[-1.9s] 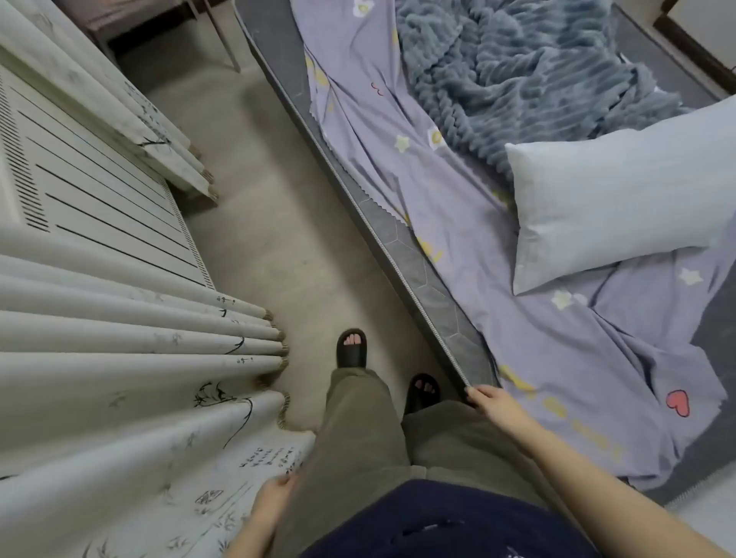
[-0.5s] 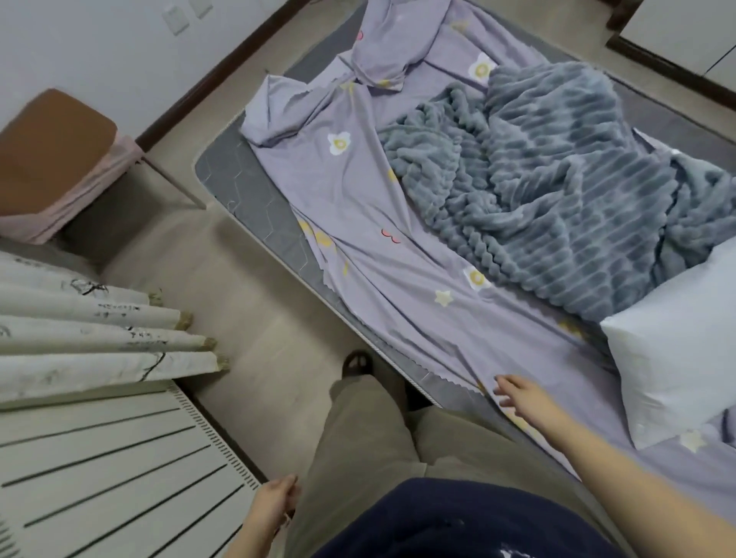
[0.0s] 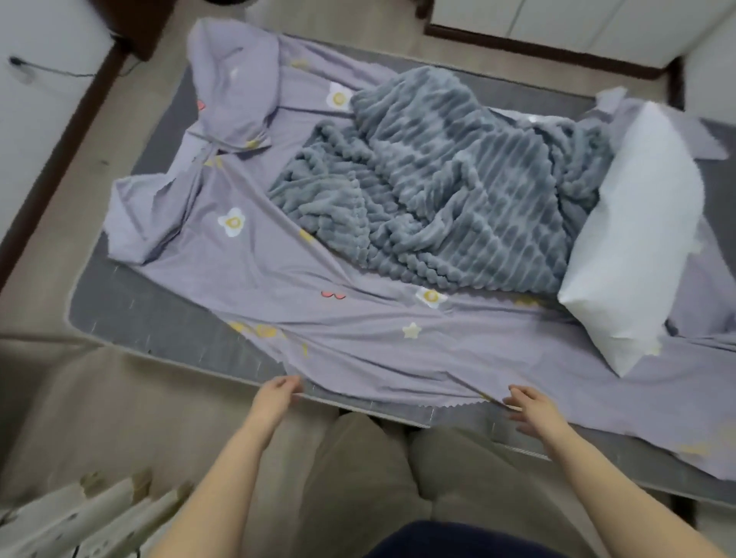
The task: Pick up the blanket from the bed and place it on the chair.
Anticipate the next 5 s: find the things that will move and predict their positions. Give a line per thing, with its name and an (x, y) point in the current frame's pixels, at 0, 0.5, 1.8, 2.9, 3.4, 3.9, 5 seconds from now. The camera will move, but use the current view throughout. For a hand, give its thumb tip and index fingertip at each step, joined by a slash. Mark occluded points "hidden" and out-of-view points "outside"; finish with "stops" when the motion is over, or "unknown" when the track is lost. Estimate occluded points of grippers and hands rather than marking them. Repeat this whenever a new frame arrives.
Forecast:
grey ribbed fleece blanket: (443, 190) (443, 190) (425, 223) hidden (293, 291) (212, 324) outside
left hand: (296, 382)/(300, 387) (403, 295)/(410, 298) (428, 286)/(440, 271) unknown
right hand: (512, 389)/(505, 392) (506, 284)/(507, 295) (501, 238)/(495, 230) unknown

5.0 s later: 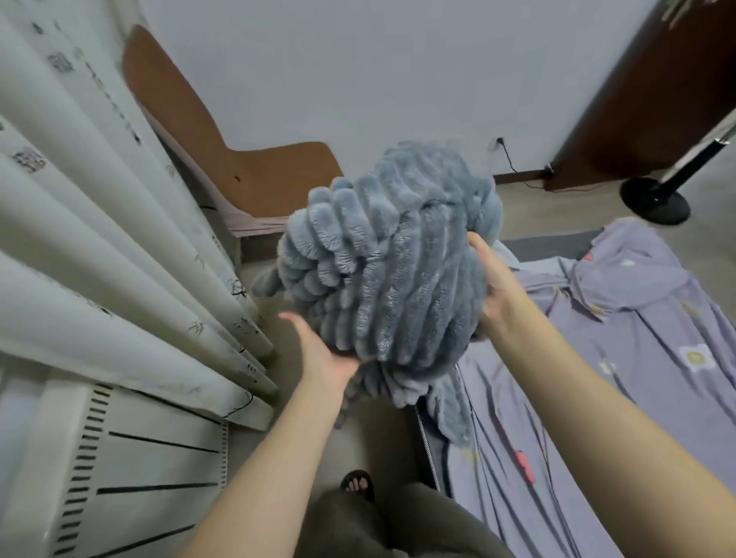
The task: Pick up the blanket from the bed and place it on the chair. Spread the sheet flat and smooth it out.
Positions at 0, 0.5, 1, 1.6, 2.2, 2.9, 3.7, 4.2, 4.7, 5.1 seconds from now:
grey ribbed fleece blanket: (391, 270) (351, 177) (322, 71) outside (257, 100) (270, 102) (303, 100) (303, 100) hidden hidden
left hand: (283, 304)/(346, 292) (320, 144)/(335, 148) (292, 46)/(309, 52) outside (252, 109)/(241, 130) (280, 135)/(280, 130) (363, 152)/(363, 162) (374, 142)/(371, 150) (413, 109)/(407, 115) (507, 109)/(503, 117)
right hand: (446, 233)/(441, 246) (382, 139)/(376, 149) (338, 9)/(334, 25) outside (296, 102)/(316, 114) (307, 143)/(309, 138) (411, 221)/(409, 230) (429, 214)/(425, 222) (478, 166)/(475, 173) (480, 179)/(477, 189)

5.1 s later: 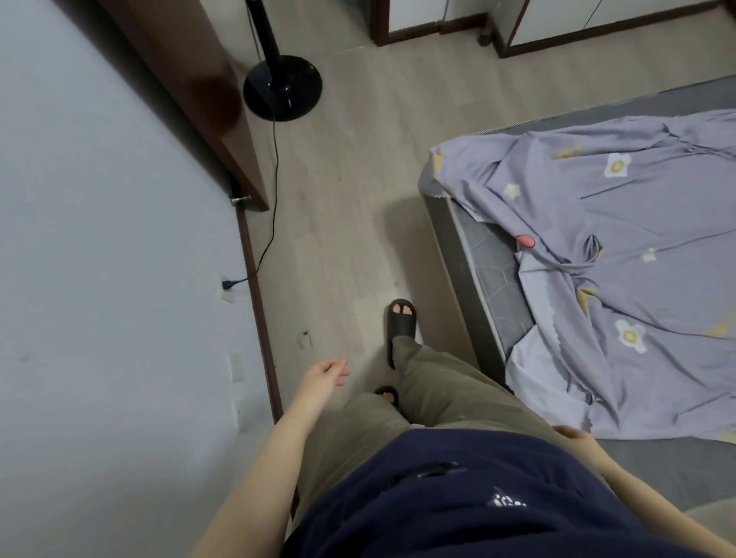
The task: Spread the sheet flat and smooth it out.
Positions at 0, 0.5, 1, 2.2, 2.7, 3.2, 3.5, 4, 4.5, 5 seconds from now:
left hand: (343, 362)/(347, 365) (301, 262)/(305, 272) (290, 138)/(290, 147) outside outside outside outside outside outside outside
right hand: (552, 443)/(549, 438) (484, 234)/(479, 244) (441, 129)/(438, 138) outside/(554, 4) outside/(622, 10) (704, 20)/(689, 26) outside outside outside outside

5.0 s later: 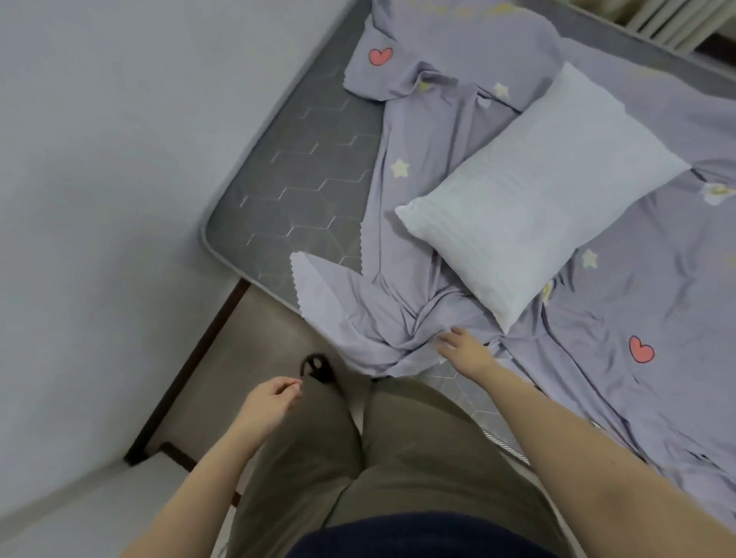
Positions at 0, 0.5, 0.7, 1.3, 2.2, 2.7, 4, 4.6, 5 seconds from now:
lilac patterned bed sheet: (633, 270) (633, 270) (637, 265) (613, 291) (567, 290) (499, 268) (508, 259) (524, 256) (496, 267)
left hand: (297, 386)/(303, 384) (268, 322)/(277, 322) (255, 307)/(262, 313) (310, 284)/(322, 293) (211, 189)/(238, 177) (153, 196)/(207, 204) (254, 238)/(255, 243) (227, 271)/(221, 301) (295, 274)/(286, 283)
right hand: (438, 346)/(438, 335) (427, 347)/(424, 339) (419, 351)/(416, 344) (326, 317)/(323, 329) (366, 393)/(396, 394) (314, 280)/(306, 221) (221, 303)/(204, 287) (317, 291)/(308, 289) (265, 336)/(251, 331)

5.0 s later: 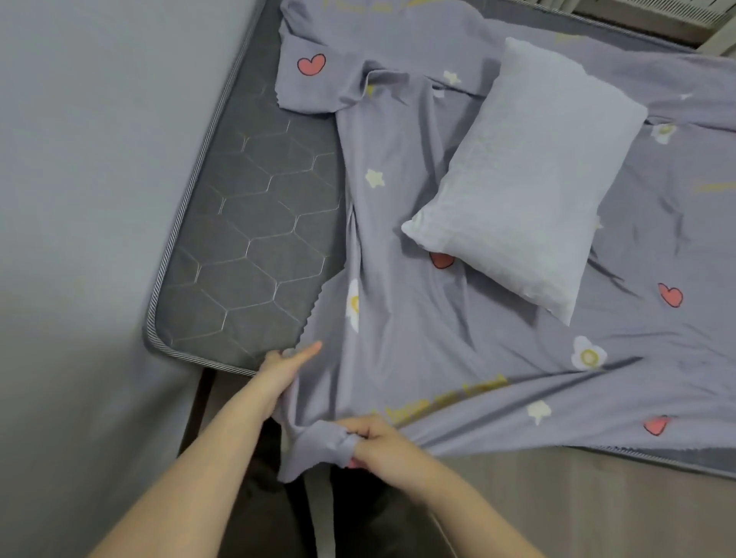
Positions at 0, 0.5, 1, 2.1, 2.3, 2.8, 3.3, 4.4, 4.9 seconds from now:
lilac patterned bed sheet: (609, 253) (408, 297) (394, 281) (371, 245) (385, 247) (395, 253) (381, 271) (479, 311) (469, 303)
left hand: (323, 341)/(303, 355) (143, 262)/(137, 290) (163, 343)/(163, 354) (224, 269)/(230, 259) (231, 283)/(226, 277) (267, 306)/(257, 304) (104, 247)/(136, 254) (135, 215)/(156, 211) (129, 215)/(140, 221)
right hand: (333, 448)/(313, 451) (313, 415)/(287, 392) (342, 389)/(353, 343) (430, 272)/(433, 262) (417, 313)/(439, 289) (455, 308)/(460, 314) (489, 315)/(488, 334) (420, 361)/(436, 335) (464, 309)/(467, 322)

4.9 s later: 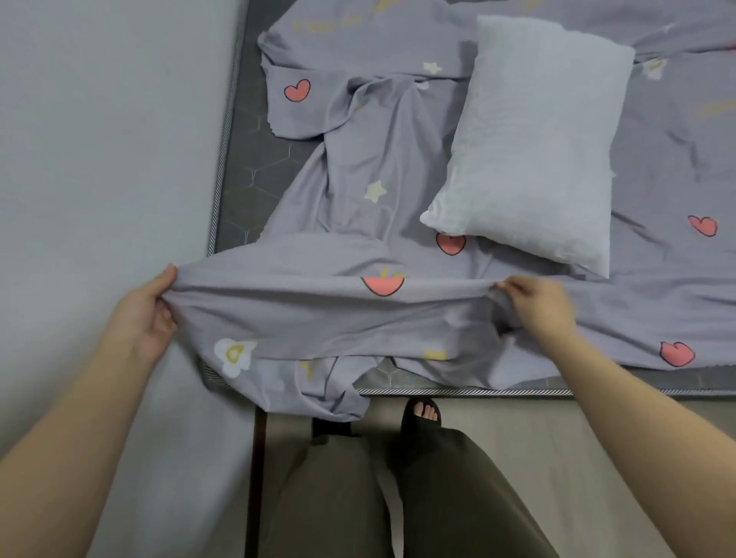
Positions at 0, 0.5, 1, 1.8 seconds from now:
lilac patterned bed sheet: (506, 276) outside outside outside
left hand: (178, 265)/(189, 269) outside (85, 393)/(74, 422) outside
right hand: (500, 284)/(505, 297) outside (634, 453)/(684, 445) (683, 284)/(675, 252)

